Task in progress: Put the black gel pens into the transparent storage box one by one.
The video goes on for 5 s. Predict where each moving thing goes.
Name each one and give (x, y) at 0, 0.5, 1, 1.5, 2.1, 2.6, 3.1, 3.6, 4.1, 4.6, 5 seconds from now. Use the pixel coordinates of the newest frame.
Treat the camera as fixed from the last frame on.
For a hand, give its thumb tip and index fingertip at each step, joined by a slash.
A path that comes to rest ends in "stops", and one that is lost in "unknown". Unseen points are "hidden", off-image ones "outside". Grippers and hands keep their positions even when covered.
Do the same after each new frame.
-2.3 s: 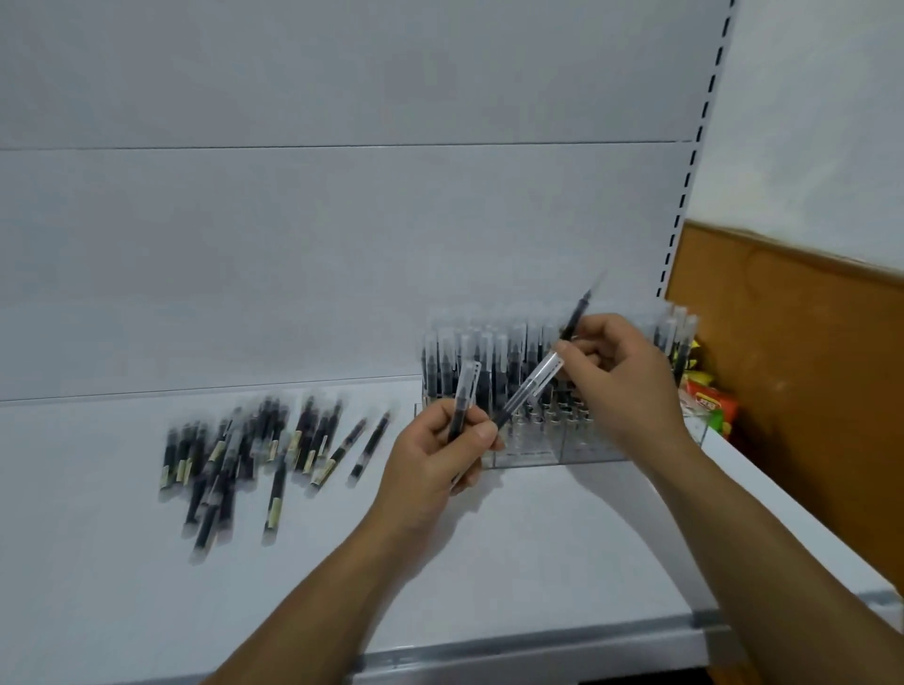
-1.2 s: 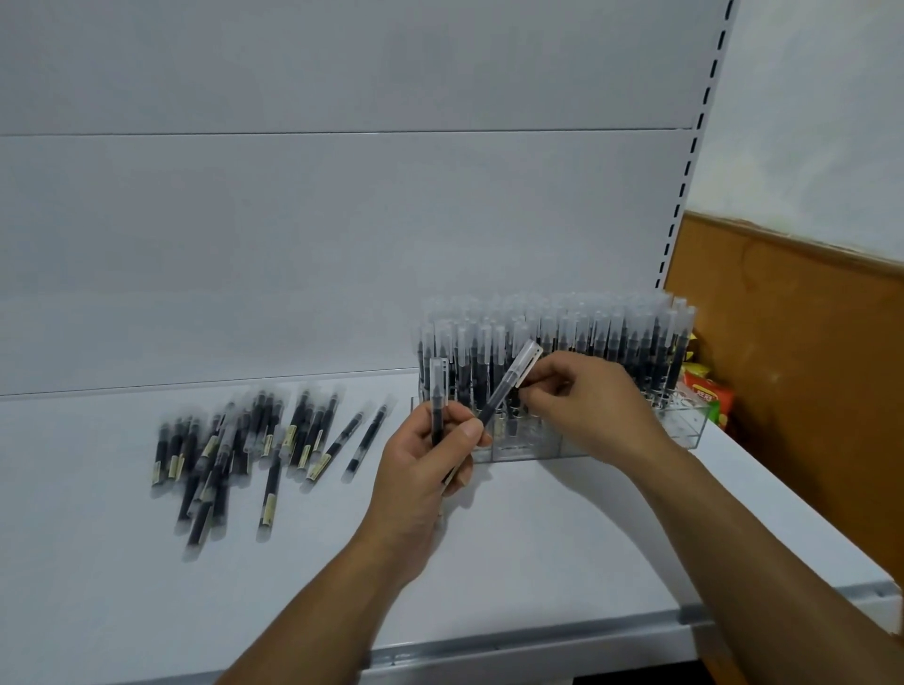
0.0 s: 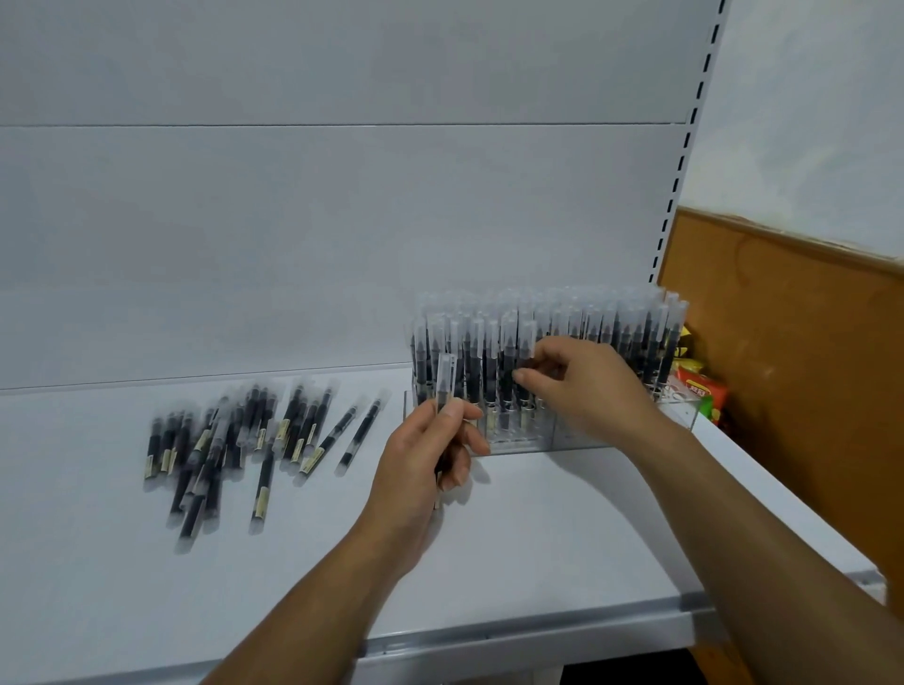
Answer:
black gel pen: (442, 419) (462, 423) (558, 351) (560, 345) (553, 371) hidden hidden hidden hidden hidden hidden
black gel pen: (362, 432) (362, 432) (362, 432) (362, 432) (362, 432) (362, 432) (362, 432) (336, 421) (282, 410) stops
black gel pen: (169, 443) (169, 443) (169, 443) (169, 443) (169, 443) (169, 443) (169, 443) (169, 443) (169, 443) (149, 454) (151, 411)
black gel pen: (154, 448) (154, 448) (154, 448) (154, 448) (154, 448) (154, 448) (154, 448) (154, 448) (153, 449) (139, 460) (142, 421)
left hand: (458, 402)/(481, 415) (485, 422)/(504, 429) (501, 447)/(498, 404) (498, 459)/(490, 402) (498, 457)/(490, 400) (351, 431)/(364, 400) (228, 476)/(228, 437) (164, 448)/(168, 428) (167, 437)/(126, 454) (163, 445)/(141, 456) (151, 414)/(145, 440)
right hand: (512, 369)/(532, 383) (510, 386)/(504, 394) (583, 312)/(578, 325) (561, 305)/(569, 315) (536, 358)/(553, 359) (390, 444)/(394, 438) (295, 453)/(318, 463) (325, 431)/(325, 432) (285, 447)/(280, 446) (271, 468)/(275, 467) (270, 467)/(268, 446)

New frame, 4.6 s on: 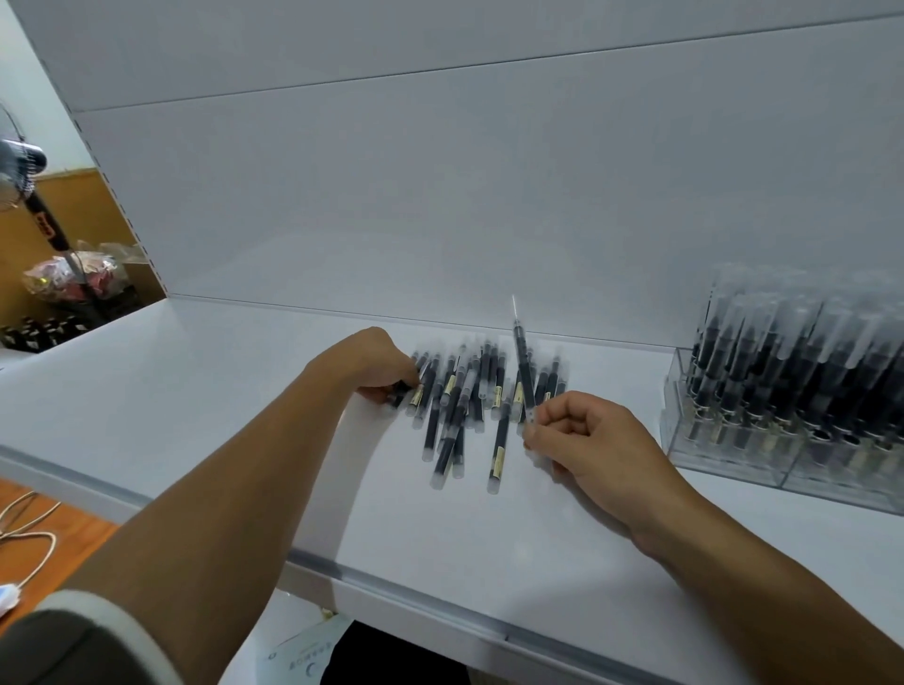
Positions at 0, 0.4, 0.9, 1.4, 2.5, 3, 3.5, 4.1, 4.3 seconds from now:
black gel pen: (524, 369) (523, 371) (648, 363) outside outside hidden hidden hidden hidden
black gel pen: (404, 386) (411, 348) (603, 341) outside outside outside outside outside outside
black gel pen: (394, 388) (401, 355) (582, 358) (903, 439) outside (901, 454) (901, 441) outside outside
left hand: (412, 379)/(398, 385) (409, 350)/(401, 372) (602, 355)/(604, 355) outside outside outside outside outside outside
right hand: (520, 431)/(526, 431) (522, 430)/(523, 408) (641, 423)/(651, 425) outside outside outside outside outside outside

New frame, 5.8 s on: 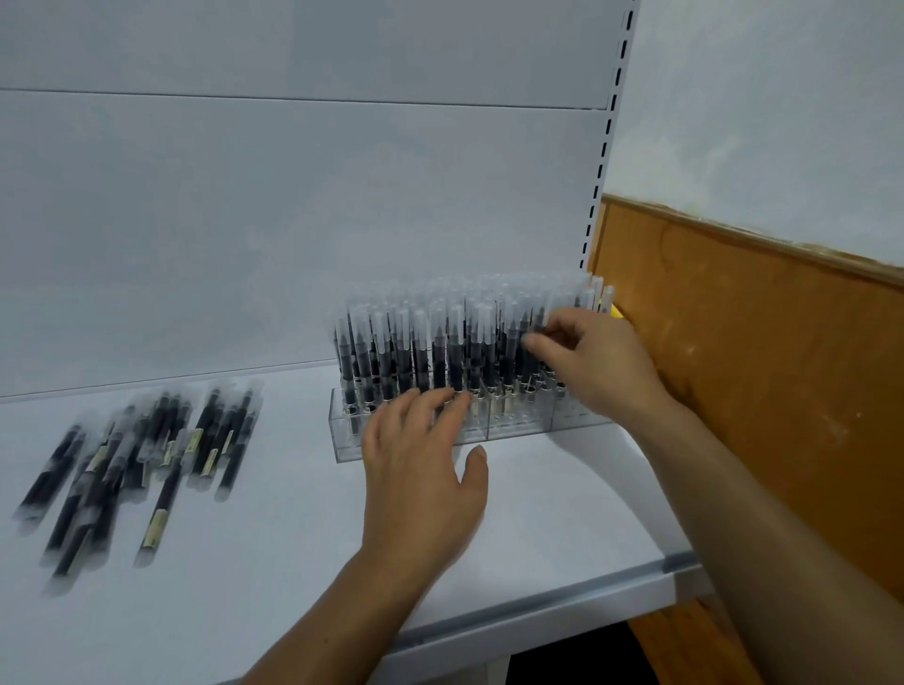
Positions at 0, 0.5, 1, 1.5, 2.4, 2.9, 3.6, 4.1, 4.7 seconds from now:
black gel pen: (534, 343) (526, 363) hidden hidden hidden hidden hidden hidden hidden
black gel pen: (237, 453) (237, 453) (237, 453) (237, 453) (217, 441) (191, 435) (232, 371) (490, 375) (573, 321)
black gel pen: (56, 475) (56, 475) (56, 475) (56, 474) (55, 472) (58, 468) (122, 373) (436, 395) (517, 401)
black gel pen: (45, 472) (45, 472) (45, 472) (43, 473) (40, 476) (43, 472) (146, 380) (423, 395) (506, 394)
left hand: (479, 440)/(469, 383) (478, 440)/(468, 383) (426, 448)/(430, 392) (93, 487)/(101, 454) (72, 452)/(35, 471) (72, 454)/(58, 466) (132, 364)/(149, 362) (433, 397)/(429, 382) (525, 405)/(519, 391)
right hand: (523, 335)/(537, 350) (512, 360)/(530, 364) (516, 378)/(533, 378) (219, 483)/(223, 459) (203, 453)/(197, 435) (198, 465)/(184, 451) (221, 409)/(227, 395) (479, 396)/(485, 399) (565, 321)/(565, 329)

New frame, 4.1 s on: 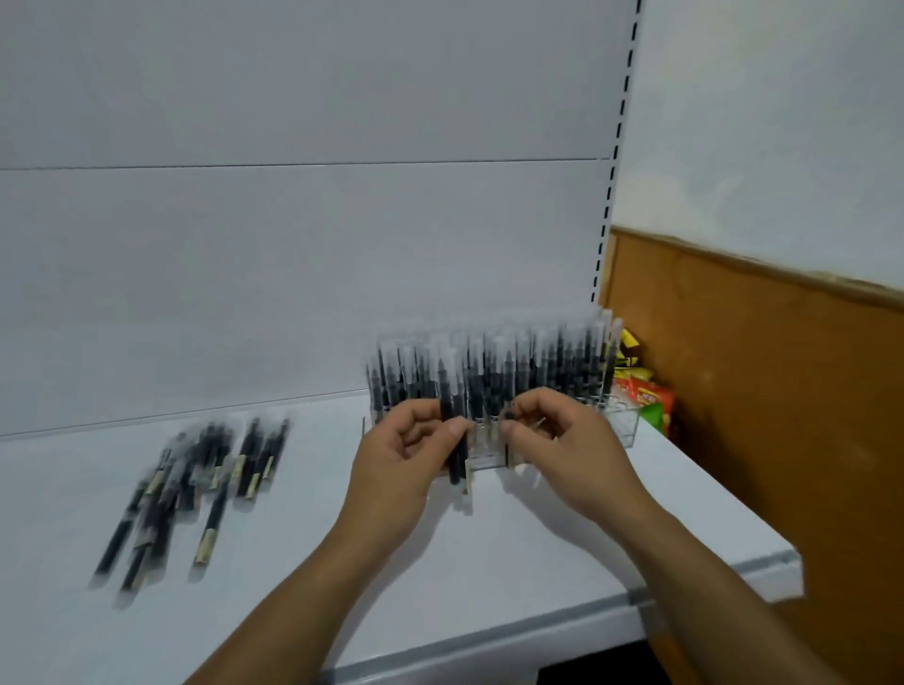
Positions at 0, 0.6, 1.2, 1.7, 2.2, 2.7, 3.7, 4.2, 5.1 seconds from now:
black gel pen: (508, 403) (585, 352) (561, 382) hidden hidden hidden hidden hidden hidden
black gel pen: (460, 421) (535, 426) (533, 429) (533, 431) (552, 412) (592, 349) hidden hidden hidden
black gel pen: (449, 421) (524, 419) (522, 421) (523, 421) (518, 420) (523, 421) (543, 417) (621, 342) (587, 388)
left hand: (458, 423)/(454, 410) (542, 429)/(536, 417) (541, 433)/(533, 422) (543, 430)/(535, 420) (532, 432)/(529, 420) (536, 434)/(538, 422) (546, 440)/(555, 422) (544, 456)/(528, 410) (539, 456)/(525, 407)
right hand: (499, 423)/(505, 425) (577, 352)/(578, 359) (553, 380)/(557, 374) (557, 385)/(559, 382) (557, 387)/(552, 388) (598, 330)/(594, 333) (541, 422)/(543, 426) (618, 330)/(617, 334) (576, 379)/(591, 384)

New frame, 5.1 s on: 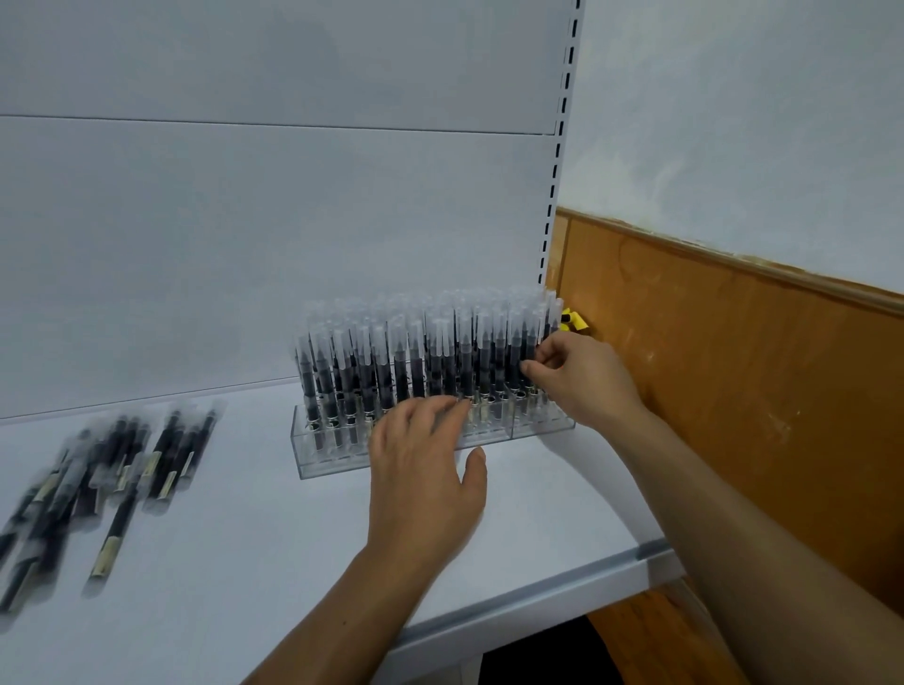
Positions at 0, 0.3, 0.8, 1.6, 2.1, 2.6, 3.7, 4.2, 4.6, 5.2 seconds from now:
black gel pen: hidden hidden hidden (186, 452) (196, 463) (121, 467) (153, 418) (415, 383) (536, 369) (564, 335)
black gel pen: hidden hidden hidden (43, 572) (43, 572) (11, 556) (99, 447) (370, 418) (498, 411) (502, 416)
black gel pen: hidden hidden hidden hidden hidden outside (75, 420) (355, 389) (487, 383) (491, 389)
black gel pen: hidden hidden hidden (10, 547) (24, 546) hidden hidden (44, 458) stops
left hand: (479, 441)/(467, 391) (469, 448)/(462, 387) (143, 470)/(149, 439) (38, 468)/outside (75, 507)/outside (19, 536)/outside (92, 439)/(97, 419) (370, 418)/(362, 394) (498, 409)/(489, 387) (503, 418)/(496, 396)
right hand: (520, 361)/(534, 366) (521, 354)/(537, 360) (256, 479)/(277, 484) (163, 458)/(171, 444) (164, 474)/(171, 431) (115, 484)/(121, 451) (164, 466)/(162, 457) (414, 432)/(411, 402) (528, 389)/(531, 383) (547, 353)/(552, 347)

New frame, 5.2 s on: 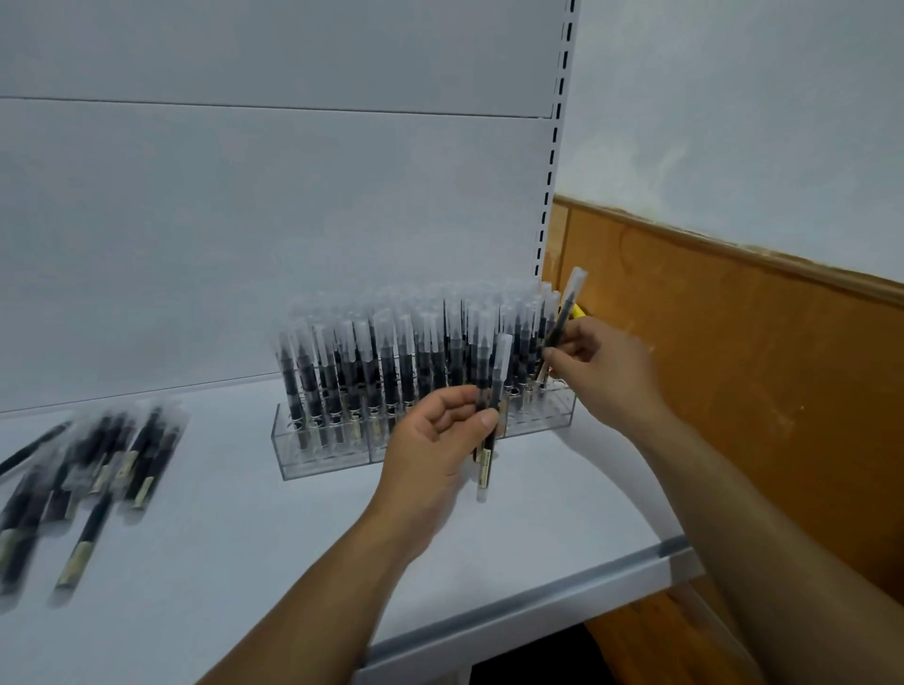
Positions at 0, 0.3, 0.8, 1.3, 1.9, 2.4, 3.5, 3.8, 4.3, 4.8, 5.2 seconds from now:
black gel pen: (559, 329) (534, 362) hidden hidden hidden hidden hidden hidden hidden hidden hidden
black gel pen: (493, 415) (496, 418) (494, 418) (547, 354) (554, 355) (551, 358) (553, 349) (557, 354) (556, 346) stops
black gel pen: (482, 387) (485, 390) (482, 389) (474, 388) (480, 388) (482, 388) (480, 389) (480, 389) (478, 389) (377, 390) (302, 364)
left hand: (493, 418)/(487, 395) (496, 418)/(489, 395) (491, 418)/(487, 396) (488, 413)/(482, 393) (486, 412)/(484, 394) (490, 413)/(485, 392) (489, 413)/(484, 395) (489, 413)/(485, 395) (485, 416)/(480, 397) (368, 423)/(369, 399) (301, 444)/(282, 388)
right hand: (541, 348)/(547, 342) (531, 345)/(542, 365) (527, 369)/(518, 371) (545, 332)/(545, 351) (544, 342)/(556, 356) (542, 351)/(557, 364) (550, 324)/(557, 337) (551, 329)/(562, 348) (505, 363)/(503, 376) (380, 367)/(387, 384) (301, 336)/(308, 351)

